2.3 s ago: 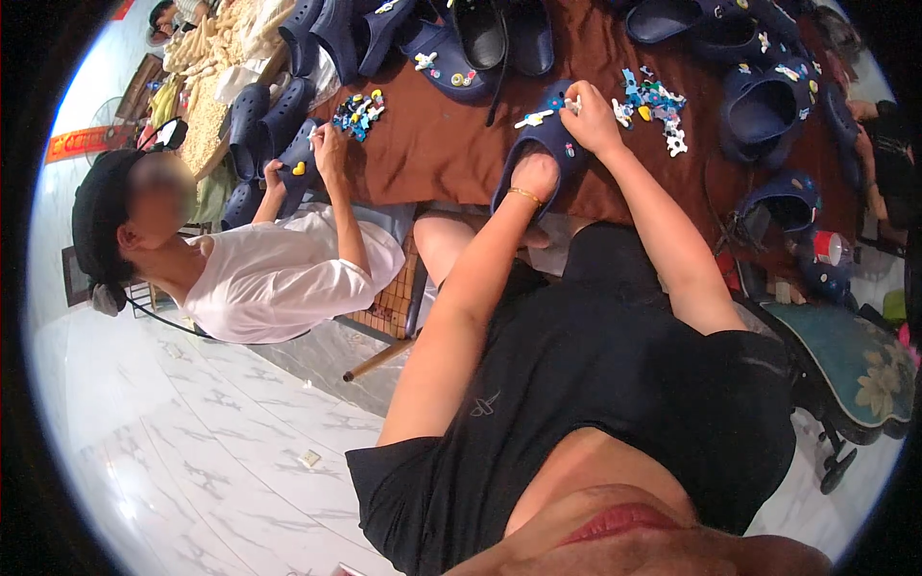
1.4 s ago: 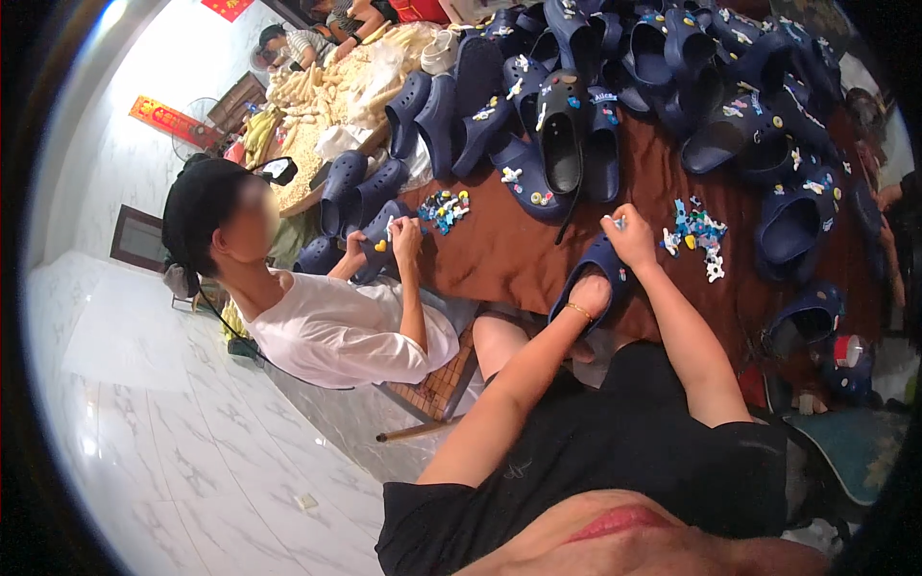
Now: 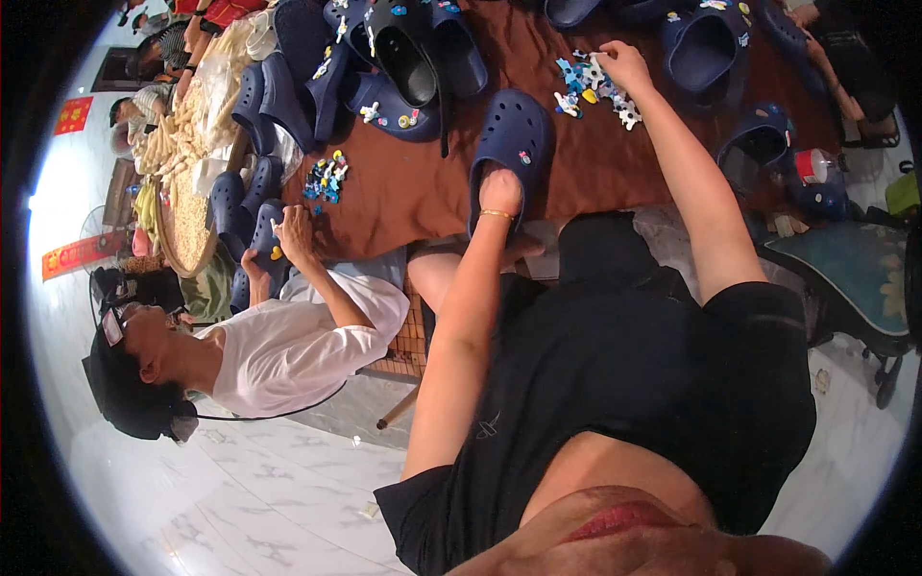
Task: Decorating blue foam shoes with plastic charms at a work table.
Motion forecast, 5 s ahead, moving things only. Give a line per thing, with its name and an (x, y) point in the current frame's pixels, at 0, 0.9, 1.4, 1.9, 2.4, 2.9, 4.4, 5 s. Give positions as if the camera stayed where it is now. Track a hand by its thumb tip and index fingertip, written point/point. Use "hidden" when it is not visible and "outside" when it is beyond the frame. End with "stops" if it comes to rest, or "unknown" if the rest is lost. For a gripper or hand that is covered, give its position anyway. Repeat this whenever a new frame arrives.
yellow heart charm: hidden (531, 91) (519, 107) (528, 105) (529, 104) (526, 103) hidden hidden
white and blue rocket charm: hidden hidden hidden hidden hidden hidden (504, 116) (486, 136)
small round blue charm: hidden (551, 41) (551, 41) (551, 41) (543, 77) (532, 123) hidden hidden
right hand: (596, 56)/(605, 52) (540, 93)/(542, 90) (531, 125)/(533, 122) (535, 82)/(531, 78) (559, 57)/(558, 53) (549, 129)/(547, 124) (515, 118)/(510, 109) (503, 129)/(493, 128)

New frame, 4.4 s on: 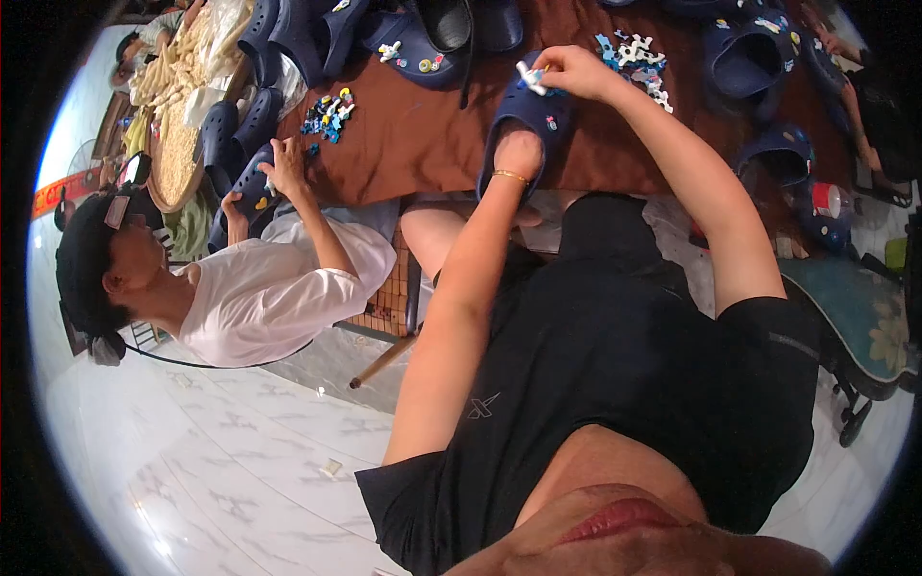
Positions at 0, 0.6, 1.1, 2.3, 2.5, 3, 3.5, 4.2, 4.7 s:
white and blue rocket charm: (532, 78) (509, 93) stops
right hand: (544, 81)/(539, 72) (530, 90)/(519, 87) (525, 87)/(517, 86) (529, 100)/(527, 97) (548, 76)/(537, 67) (550, 81)/(548, 75) (539, 73)/(534, 69) stops

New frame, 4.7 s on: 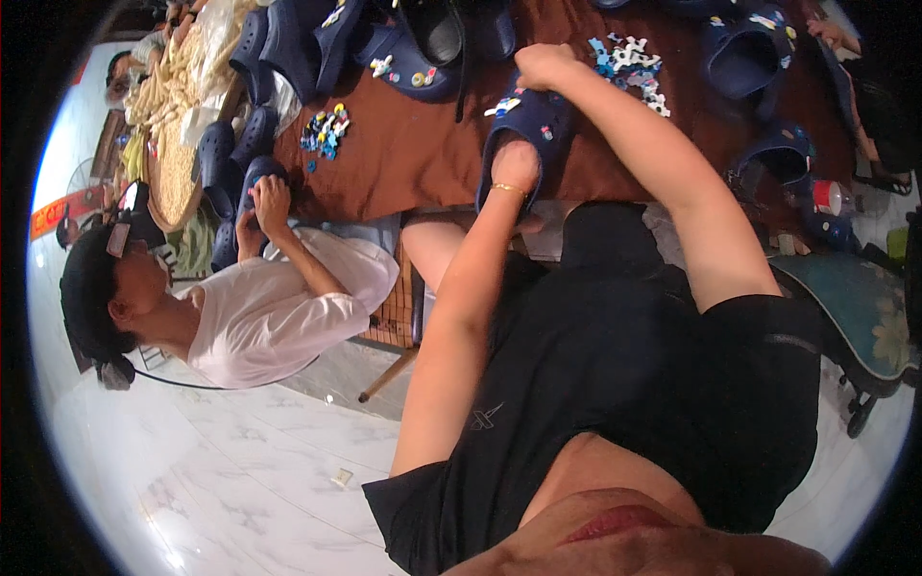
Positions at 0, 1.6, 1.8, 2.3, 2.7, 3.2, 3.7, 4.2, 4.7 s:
right hand: (527, 86)/(528, 71) (564, 123)/(564, 116) (561, 119)/(562, 115) (557, 124)/(572, 113) (579, 95)/(590, 92) (594, 69)/(598, 70) (531, 75)/(541, 73) (530, 75)/(544, 65) (580, 114)/(583, 112)

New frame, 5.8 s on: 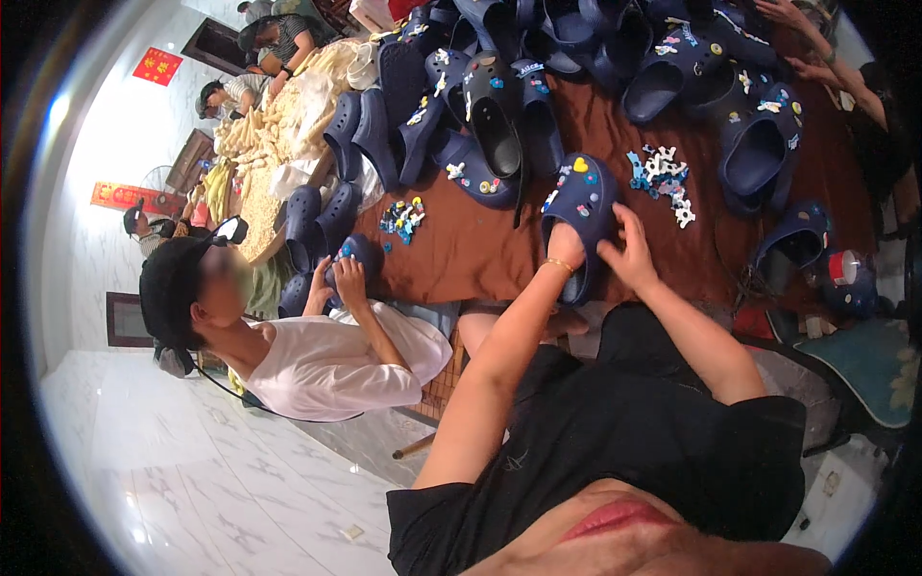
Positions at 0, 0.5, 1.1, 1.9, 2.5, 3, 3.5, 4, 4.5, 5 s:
navy foam clog: (579, 219) (541, 83) (553, 60) stops
navy foam clog: (759, 147) (759, 147) (759, 147) (597, 223) (597, 241) (596, 233) (606, 226) (606, 220) (599, 213) (606, 216)
yellow heart charm: (581, 166) (516, 13) (519, 21) stops
white and blue rocket charm: (550, 200) (501, 64) hidden hidden hidden hidden hidden hidden hidden hidden
small round blue charm: (592, 179) (550, 31) hidden hidden hidden hidden hidden hidden hidden hidden
round yellow charm: hidden hidden (792, 107) (603, 171) hidden hidden hidden hidden (610, 158) hidden
left hand: (586, 234)/(585, 228) (590, 173)/(580, 139) (558, 253)/(551, 224) (587, 253)/(591, 242) (616, 243)/(606, 245) (615, 240)/(607, 230) (618, 224)/(617, 212) (629, 223)/(626, 207) (614, 219)/(613, 213) (621, 227)/(619, 218)
right hand: (602, 246)/(620, 208) (583, 162)/(587, 136) (771, 157)/(801, 157) (617, 222)/(622, 209) (568, 216)/(571, 210) (577, 181)/(582, 173) (600, 172)/(598, 170) (593, 157)/(606, 158) (608, 146)/(603, 150) (622, 158)/(616, 159)

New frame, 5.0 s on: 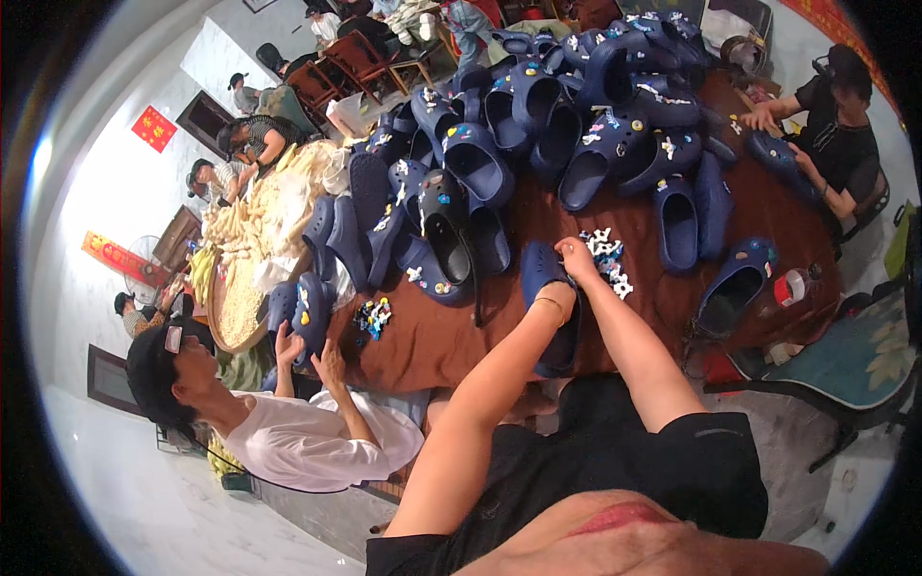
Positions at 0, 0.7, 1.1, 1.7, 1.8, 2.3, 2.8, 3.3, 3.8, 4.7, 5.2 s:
navy foam clog: (550, 300) (550, 301) (554, 301) (555, 306) (554, 302) (538, 308) (534, 316) (535, 316) (538, 316) stops
left hand: (566, 308)/(563, 300) (563, 316)/(561, 307) (564, 309)/(560, 300) (565, 315)/(564, 301) (563, 309)/(559, 307) (550, 302)/(552, 278) (539, 337)/(533, 336) (541, 336)/(537, 336) (546, 332)/(542, 333) (551, 330)/(547, 331) (558, 332)/(552, 334)
right hand: (562, 245)/(557, 246) (561, 248)/(559, 250) (563, 254)/(560, 249) (571, 273)/(573, 253) (570, 265)/(572, 247) (567, 265)/(559, 253) (603, 242)/(600, 236) (585, 247)/(591, 240) (563, 278)/(560, 271) (559, 274)/(553, 269) (577, 242)/(586, 234)

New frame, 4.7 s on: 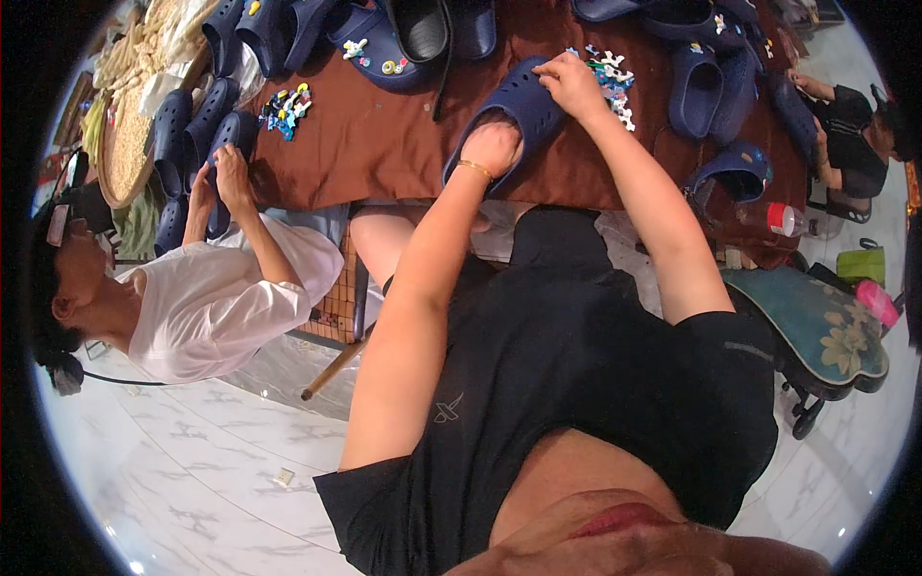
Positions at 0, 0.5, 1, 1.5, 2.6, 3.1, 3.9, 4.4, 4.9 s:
navy foam clog: (510, 124) (509, 126) (517, 121) (500, 137) (496, 136) (503, 119) stops
blue lettering charm: hidden hidden (571, 38) (496, 85) stops
right hand: (543, 81)/(536, 73) (571, 53)/(583, 49) (572, 44)/(583, 35) (512, 82)/(507, 78) (516, 94)/(505, 87) (566, 61)/(562, 54) (559, 120)/(555, 116) (549, 121)/(566, 118) (585, 94)/(591, 93)

